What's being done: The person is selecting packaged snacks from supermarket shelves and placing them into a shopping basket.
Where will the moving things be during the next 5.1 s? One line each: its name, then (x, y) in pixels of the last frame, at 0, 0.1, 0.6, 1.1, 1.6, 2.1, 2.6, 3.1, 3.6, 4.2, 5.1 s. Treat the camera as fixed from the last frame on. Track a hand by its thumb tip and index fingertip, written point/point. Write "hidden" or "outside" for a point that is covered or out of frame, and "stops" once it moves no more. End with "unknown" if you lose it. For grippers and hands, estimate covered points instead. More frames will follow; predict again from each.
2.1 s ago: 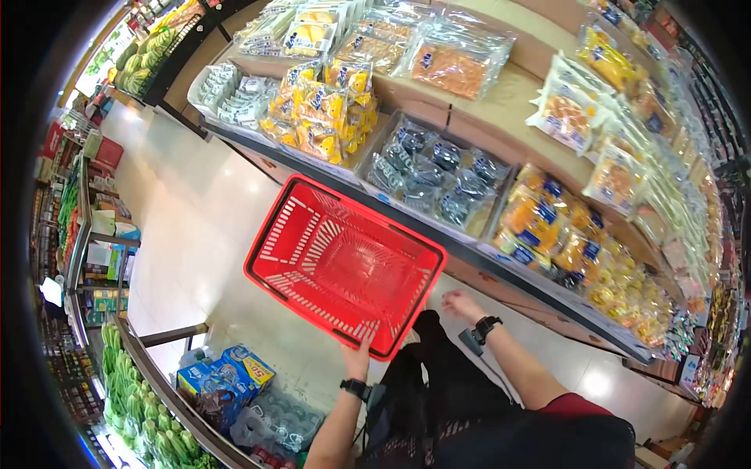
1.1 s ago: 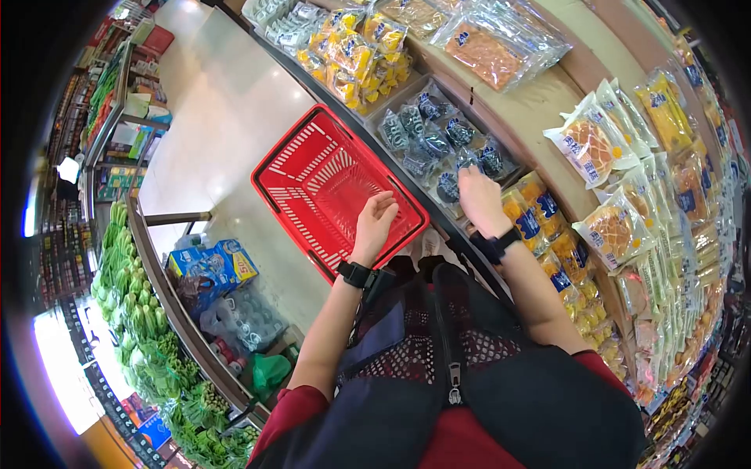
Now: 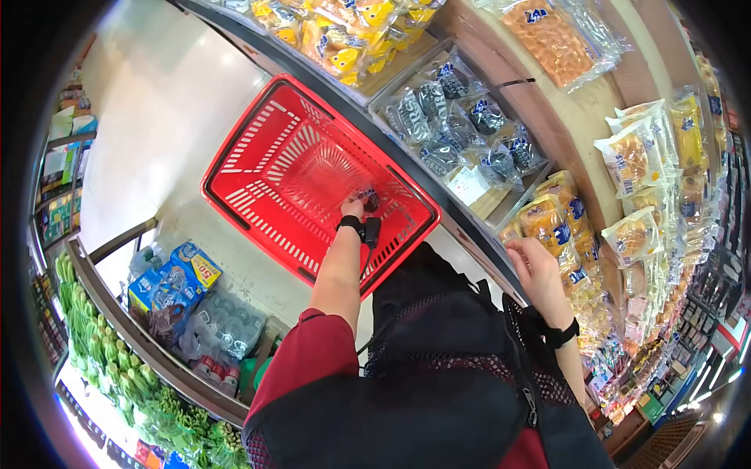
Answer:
dark bun in clear wrapper: (498, 164) (498, 164) (508, 171) (498, 240) (360, 222) (352, 223) (359, 240) (374, 274) stops
dark bun in clear wrapper: (522, 152) (522, 152) (522, 152) (522, 152) (522, 152) (522, 152) (521, 149) (504, 151) (523, 177) (342, 222) (354, 216)
left hand: (366, 195)/(360, 195) (355, 202)/(353, 201) (344, 197)/(339, 192) (437, 242)/(442, 221) (338, 210)/(344, 209) (348, 220)/(339, 218) (343, 209)/(326, 204) (347, 228)/(343, 217) (438, 236)/(434, 217) (340, 226)/(335, 219) (335, 214)/(318, 215)
right hand: (513, 253)/(512, 247) (518, 254)/(519, 249) (522, 194)/(528, 185) (525, 252)/(525, 249) (511, 253)/(508, 242) (521, 246)/(521, 237) (524, 174)/(538, 160) (511, 177)/(524, 152) (551, 201)/(551, 197) (499, 241)/(495, 233) (506, 199)/(506, 185)

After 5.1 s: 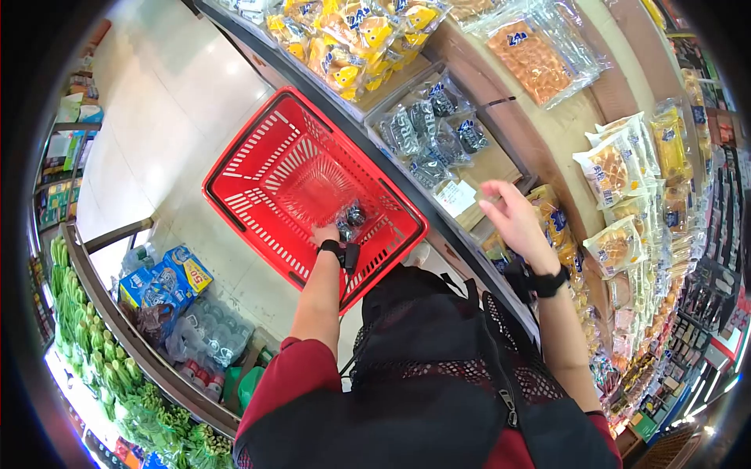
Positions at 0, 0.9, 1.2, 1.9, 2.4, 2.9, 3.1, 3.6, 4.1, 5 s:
dark bun in clear wrapper: (427, 171) (473, 246) (397, 230) (350, 216) (351, 220) hidden hidden hidden hidden hidden
dark bun in clear wrapper: (447, 145) (447, 145) (447, 145) (447, 145) (447, 145) (478, 194) (452, 240) (334, 223) (362, 209) hidden
left hand: (327, 225)/(310, 225) (460, 260)/(465, 228) (385, 235)/(383, 216) (355, 225)/(339, 219) (336, 221)/(320, 215) (360, 237)/(358, 225) (435, 263)/(439, 233) (340, 219)/(331, 217) (368, 207)/(355, 205) (340, 250)/(338, 241)
right hand: (483, 204)/(485, 192) (502, 257)/(501, 252) (517, 243)/(510, 238) (513, 223)/(507, 218) (460, 172)/(469, 150) (514, 208)/(506, 202) (489, 252)/(479, 245) (503, 267)/(496, 255) (503, 256)/(496, 244) (472, 147)/(479, 142)

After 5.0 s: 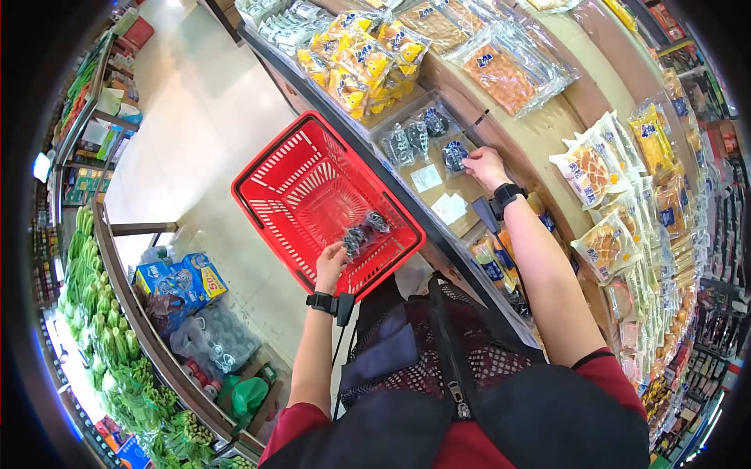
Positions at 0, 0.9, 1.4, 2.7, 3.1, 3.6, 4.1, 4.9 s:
dark bun in clear wrapper: (455, 156) (391, 241) (338, 253) hidden hidden hidden hidden hidden
dark bun in clear wrapper: (418, 138) (418, 138) (418, 138) (460, 222) (460, 263) (333, 243) (347, 247) hidden
dark bun in clear wrapper: (399, 147) (399, 147) (399, 147) (399, 147) (399, 147) (399, 147) (399, 147) (423, 154)
left hand: (342, 248)/(342, 243) (380, 237)/(380, 222) (337, 248)/(330, 241) (387, 235)/(396, 225) (454, 271)/(456, 243) (333, 245)/(325, 238) (350, 258)/(344, 248) (345, 252)/(340, 243)
right hand: (462, 162)/(469, 158) (445, 255)/(439, 242) (445, 242)/(440, 236) (492, 230)/(487, 231) (492, 268)/(484, 268) (476, 260)/(469, 255) (461, 234)/(455, 232) (427, 158)/(432, 159)

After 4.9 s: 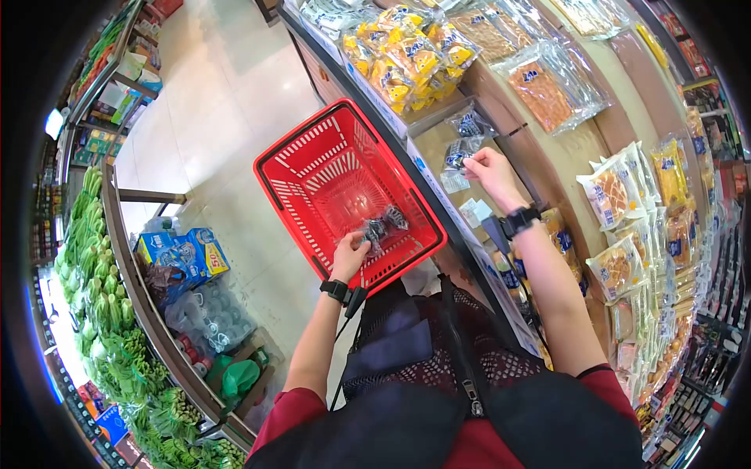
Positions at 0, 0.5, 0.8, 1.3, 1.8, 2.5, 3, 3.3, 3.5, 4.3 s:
dark bun in clear wrapper: (460, 157) (479, 264) (438, 260) (358, 249) (359, 244) hidden hidden hidden hidden hidden
dark bun in clear wrapper: (468, 123) (468, 123) (468, 123) (468, 123) (468, 123) (474, 133) (475, 154) (472, 233) (454, 277) (393, 224)
left hand: (367, 244)/(361, 234) (465, 256)/(474, 241) (429, 258)/(429, 246) (357, 244)/(348, 246) (347, 250)/(344, 238) (371, 258)/(365, 244) (392, 257)/(389, 244) (415, 235)/(439, 238) (446, 258)/(454, 248) (391, 222)/(381, 212)
right hand: (464, 161)/(469, 163) (497, 275)/(502, 272) (490, 282)/(488, 271) (489, 271)/(487, 262) (480, 186)/(485, 170) (477, 146)/(489, 136) (486, 163)/(486, 161) (502, 256)/(504, 255) (489, 290)/(490, 285) (514, 280)/(514, 270)

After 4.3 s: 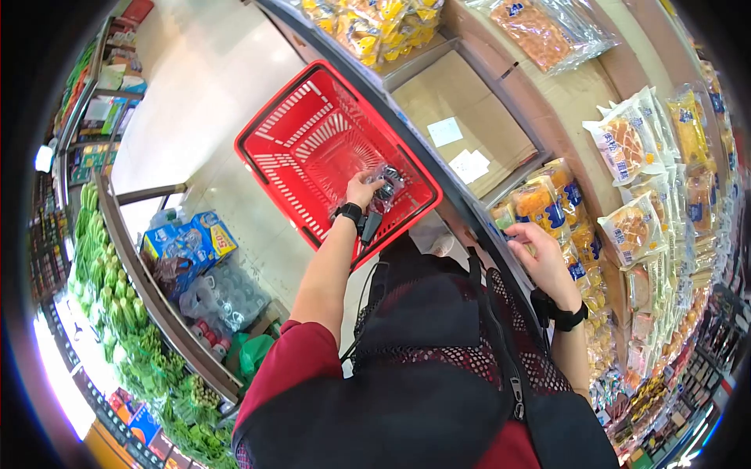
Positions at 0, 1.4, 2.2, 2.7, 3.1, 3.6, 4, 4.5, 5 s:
dark bun in clear wrapper: hidden hidden hidden hidden hidden hidden (382, 180) (422, 233) (456, 117)
dark bun in clear wrapper: (385, 184) (381, 205) (459, 60) stops
left hand: (381, 182)/(370, 172) (364, 215)/(361, 213) (319, 216)/(321, 206) (346, 190)/(339, 185) (362, 178)/(351, 184) (362, 178)/(355, 178) (369, 184)/(366, 184) (391, 234)/(389, 231) (358, 216)/(355, 199)
right hand: (512, 245)/(512, 233) (441, 231)/(434, 197) (448, 71)/(463, 53) (447, 76)/(445, 45) (521, 201)/(524, 179) (526, 213)/(529, 195) (512, 216)/(513, 201) (445, 232)/(440, 196) (457, 136)/(464, 115)

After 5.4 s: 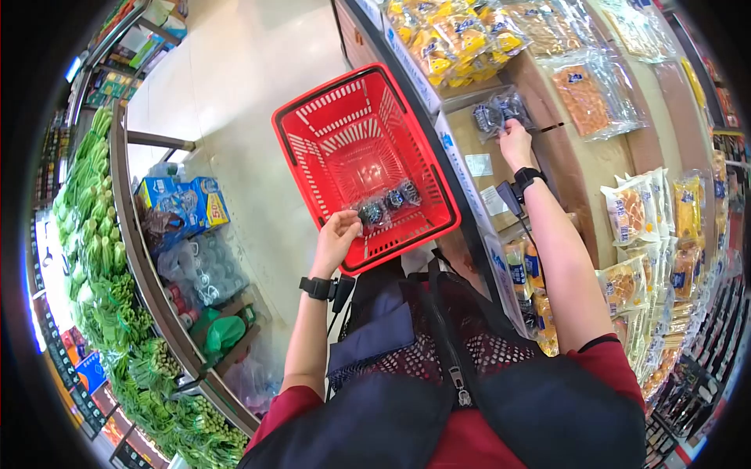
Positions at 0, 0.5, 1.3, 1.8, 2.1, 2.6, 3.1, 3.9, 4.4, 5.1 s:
dark bun in clear wrapper: hidden hidden hidden hidden hidden hidden hidden (395, 215) (466, 263) (489, 145)
dark bun in clear wrapper: hidden hidden (377, 207) (425, 246) (443, 238) (481, 117) (471, 122) stops
left hand: (356, 224)/(354, 214) (377, 209)/(370, 195) (380, 212)/(370, 207) (414, 243)/(412, 235) (433, 242)/(431, 221) (349, 221)/(346, 212) (347, 222)/(347, 211) (377, 217)/(374, 214) (445, 230)/(447, 241) (383, 194)/(395, 196)
right hand: (501, 130)/(504, 125) (523, 189)/(524, 176) (519, 247)/(519, 235) (449, 274)/(459, 218) (452, 271)/(457, 233) (473, 134)/(491, 121) (477, 145)/(499, 130) (507, 262)/(514, 240) (489, 277)/(493, 237) (488, 156)/(504, 141)

